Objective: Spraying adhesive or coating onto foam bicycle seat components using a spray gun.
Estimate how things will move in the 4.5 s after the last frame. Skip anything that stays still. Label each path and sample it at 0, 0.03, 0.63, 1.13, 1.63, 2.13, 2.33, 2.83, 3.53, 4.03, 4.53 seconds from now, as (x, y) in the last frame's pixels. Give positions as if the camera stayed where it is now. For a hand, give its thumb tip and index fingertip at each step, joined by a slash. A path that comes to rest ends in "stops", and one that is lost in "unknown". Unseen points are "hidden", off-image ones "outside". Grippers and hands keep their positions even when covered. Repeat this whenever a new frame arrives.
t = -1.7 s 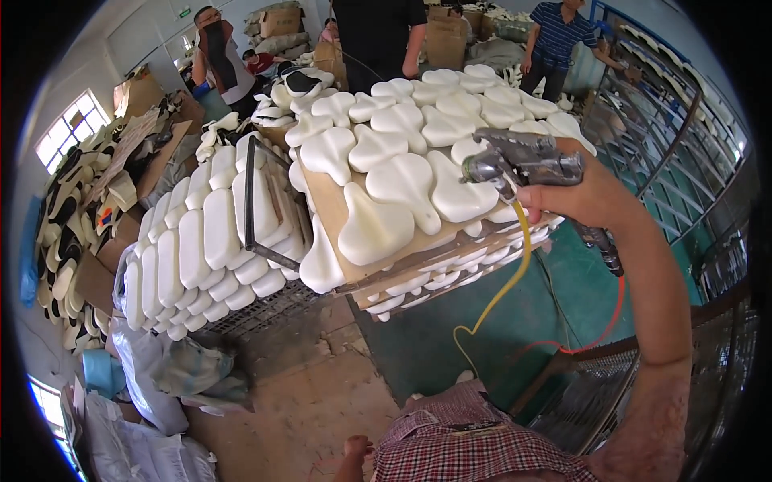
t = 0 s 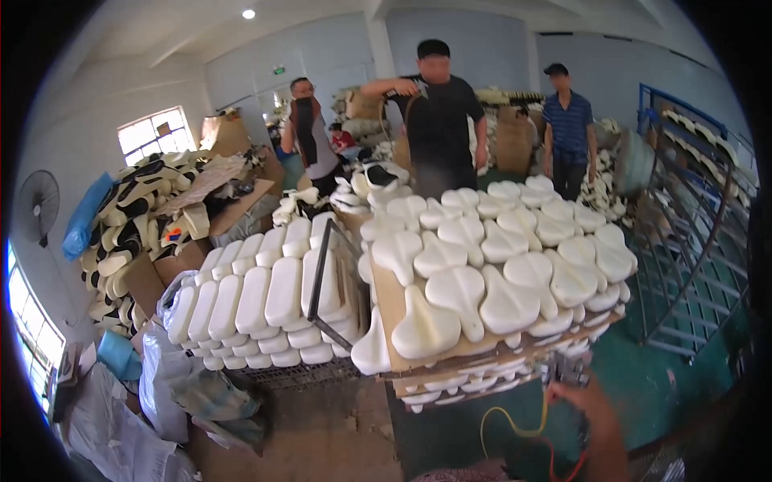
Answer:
left hand: outside outside (401, 466)/(401, 467) (409, 477)/(408, 479) outside (406, 479)/(401, 467) (411, 463)/(400, 460) (419, 460)/(417, 466) (406, 473)/(407, 470) (417, 471)/(415, 472) (420, 463)/(416, 465)
right hand: (553, 388)/(551, 378) (553, 392)/(552, 387) (552, 460)/(562, 448) (549, 458)/(547, 455) (545, 460)/(549, 449) (550, 462)/(554, 452) (551, 462)/(555, 452) (551, 457)/(557, 448) (552, 449)/(557, 440) (553, 443)/(559, 434) (560, 440)/(566, 433)

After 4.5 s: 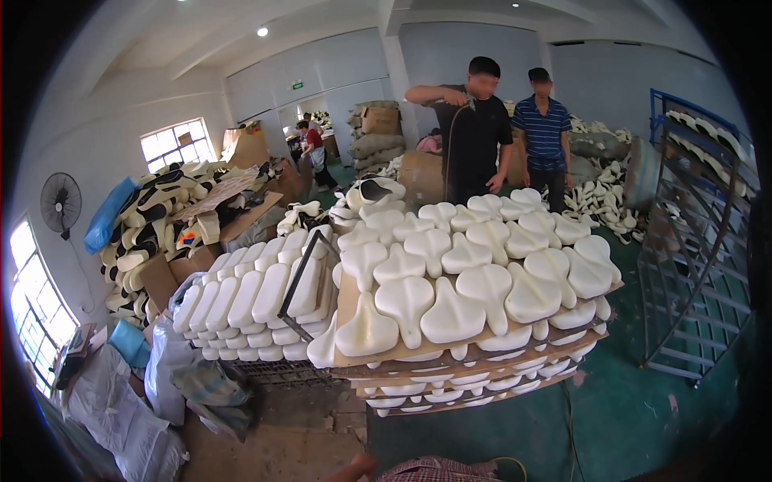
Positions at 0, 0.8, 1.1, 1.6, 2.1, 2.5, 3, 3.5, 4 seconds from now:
metal spray gun: hidden outside outside (605, 461) (662, 425) (652, 400) (641, 393) (633, 397) (626, 403)
cardboard sheet loaded with white foam saddles: (456, 264) (456, 264) (456, 264) (465, 279) (477, 270) (480, 266) (484, 263) (499, 250) (506, 245)
left hand: (375, 465)/(373, 466) (450, 370)/(451, 374) (464, 357)/(466, 360) (448, 352)/(455, 353) (445, 353)/(455, 353) (447, 351)/(454, 352) (445, 337)/(454, 338) (463, 335)/(461, 330) (476, 309)/(476, 306)
right hand: (522, 466)/(532, 459) outside/(549, 481) outside (593, 467)/(600, 461) (660, 435)/(666, 421) (650, 410)/(653, 399) (639, 401)/(640, 393) (631, 404)/(631, 399) (623, 409)/(624, 405)

